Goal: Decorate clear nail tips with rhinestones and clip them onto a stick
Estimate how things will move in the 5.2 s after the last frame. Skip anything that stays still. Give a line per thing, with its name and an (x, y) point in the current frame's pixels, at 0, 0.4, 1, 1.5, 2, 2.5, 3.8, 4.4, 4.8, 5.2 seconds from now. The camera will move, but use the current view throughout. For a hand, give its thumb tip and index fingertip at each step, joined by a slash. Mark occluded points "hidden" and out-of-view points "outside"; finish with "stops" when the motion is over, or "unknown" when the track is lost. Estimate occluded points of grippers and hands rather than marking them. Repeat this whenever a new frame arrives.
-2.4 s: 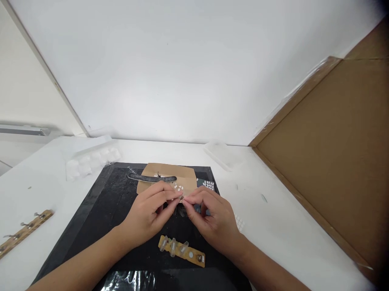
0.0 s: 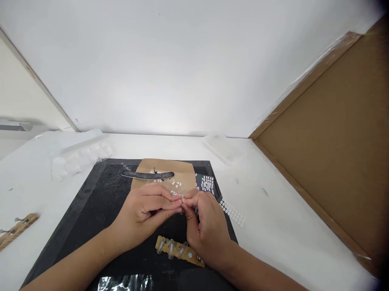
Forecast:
wooden nail display stick: (180, 251) (180, 251) (180, 251) (180, 251) (180, 251) (184, 252) (178, 246) stops
small metal nail stand: (183, 198) (182, 196) (185, 192) (189, 183) (187, 188) (190, 195) (186, 244) stops
clear nail tip: (182, 197) (180, 194) (169, 188) (163, 207) (156, 227) stops
left hand: (176, 208)/(184, 206) (176, 202)/(183, 198) (167, 191)/(173, 185) (167, 210)/(175, 210) (172, 235)/(168, 225) (184, 265)/(183, 245) (182, 266)/(171, 238) (182, 265)/(170, 238) (181, 265)/(169, 238) (179, 257)/(168, 238)
right hand: (189, 203)/(185, 209) (187, 198)/(185, 203) (189, 193)/(188, 183) (192, 185)/(187, 180) (190, 189)/(187, 188) (194, 197)/(193, 197) (192, 246)/(187, 249) (190, 251)/(188, 245) (188, 263)/(189, 246) (193, 246)/(192, 247)

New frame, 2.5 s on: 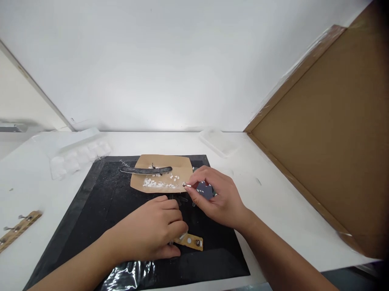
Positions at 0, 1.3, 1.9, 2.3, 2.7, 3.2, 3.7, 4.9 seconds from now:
wooden nail display stick: (183, 238) (177, 233) stops
small metal nail stand: (187, 186) (185, 231) (185, 231) (186, 233) (186, 232) stops
small metal nail stand: (199, 242) (199, 242) (199, 242) (199, 242) (196, 238) (194, 233) (193, 230) (194, 229)
left hand: (183, 251)/(183, 233) (182, 250)/(171, 227) (182, 250)/(170, 227) (181, 250)/(169, 227) (179, 244)/(168, 228) (175, 258)/(165, 225) (172, 213)/(168, 212) (155, 249)/(157, 224)
right hand: (190, 187)/(190, 187) (190, 233)/(186, 235) (189, 237)/(187, 232) (188, 248)/(188, 233) (192, 233)/(191, 234) (197, 242)/(195, 228) (197, 234)/(194, 229) (197, 238)/(198, 226)

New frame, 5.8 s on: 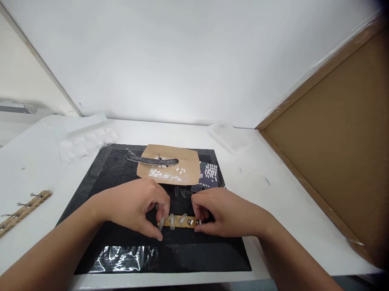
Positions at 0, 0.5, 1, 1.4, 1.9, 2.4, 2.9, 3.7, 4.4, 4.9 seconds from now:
small metal nail stand: (199, 222) (199, 222) (199, 220) (199, 220) (199, 217) (200, 212) (195, 200) (194, 204) stops
clear nail tip: (161, 224) (148, 212) (143, 209) (144, 207) hidden hidden hidden hidden hidden hidden
left hand: (159, 240)/(161, 223) (140, 218)/(154, 215) (137, 215)/(146, 212) (140, 211)/(144, 212) (161, 228)/(159, 219) (170, 241)/(167, 217) (167, 241)/(168, 220) (171, 237)/(168, 220) (168, 233)/(170, 223) (166, 231)/(170, 220)
right hand: (200, 230)/(202, 219) (200, 231)/(202, 219) (200, 228)/(202, 221) (202, 223)/(202, 221) (202, 220)/(201, 219) (203, 214)/(200, 211) (196, 206)/(196, 199) (193, 208)/(197, 203) stops

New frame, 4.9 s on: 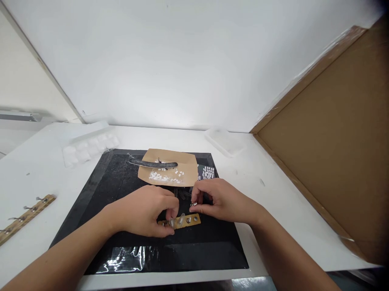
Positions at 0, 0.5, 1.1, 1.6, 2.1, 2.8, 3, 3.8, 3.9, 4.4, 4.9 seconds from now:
small metal nail stand: (194, 205) (194, 204) (194, 203) (194, 200) (192, 196) (189, 203) (188, 202) (192, 200) (193, 202) stops
left hand: (167, 231)/(170, 221) (169, 228)/(169, 221) (170, 216)/(172, 215) (163, 188)/(156, 192) (177, 197)/(185, 193) (183, 208)/(190, 204) (182, 204)/(186, 201) (183, 206)/(190, 205) (183, 208)/(190, 206) (185, 209)/(188, 210) (183, 202)/(186, 204)
right hand: (193, 209)/(196, 204) (194, 210)/(196, 203) (193, 209)/(196, 204) (193, 202)/(195, 201) (189, 199)/(191, 199) (186, 205)/(188, 206) (188, 203)/(187, 201) (190, 204)/(189, 202) (189, 206)/(189, 203) (193, 207)/(191, 208) (190, 205)/(188, 204)

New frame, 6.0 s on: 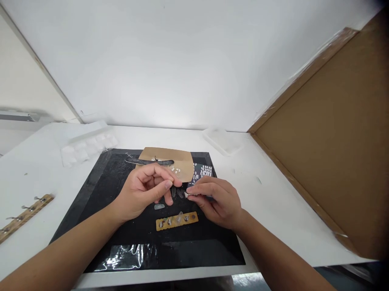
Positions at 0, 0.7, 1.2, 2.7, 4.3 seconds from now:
small metal nail stand: (191, 194) (192, 187) (191, 185) (187, 194) (191, 203)
left hand: (171, 183)/(172, 183) (172, 181)/(163, 180) (160, 164)/(159, 161) (178, 193)/(185, 188) (171, 202)/(184, 203)
right hand: (190, 196)/(188, 193) (192, 190)/(190, 186) (191, 187)/(189, 183) (184, 201)/(188, 193) (190, 210)/(192, 205)

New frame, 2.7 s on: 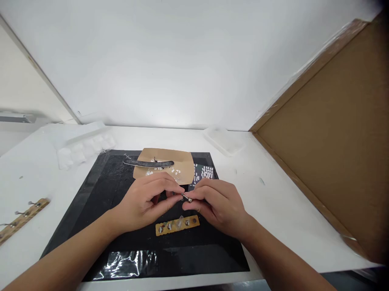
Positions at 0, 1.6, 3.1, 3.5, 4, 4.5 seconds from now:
small metal nail stand: (187, 198) (192, 209) (185, 203) stops
left hand: (178, 197)/(185, 192) (171, 208)/(185, 208) (177, 203)/(180, 198) (179, 202)/(181, 200) (178, 200)/(183, 202) (175, 200)/(179, 197)
right hand: (185, 205)/(188, 197) (191, 217)/(193, 211) (185, 200)/(200, 216) (188, 200)/(199, 218) (188, 200)/(199, 218) (184, 207)/(190, 206)

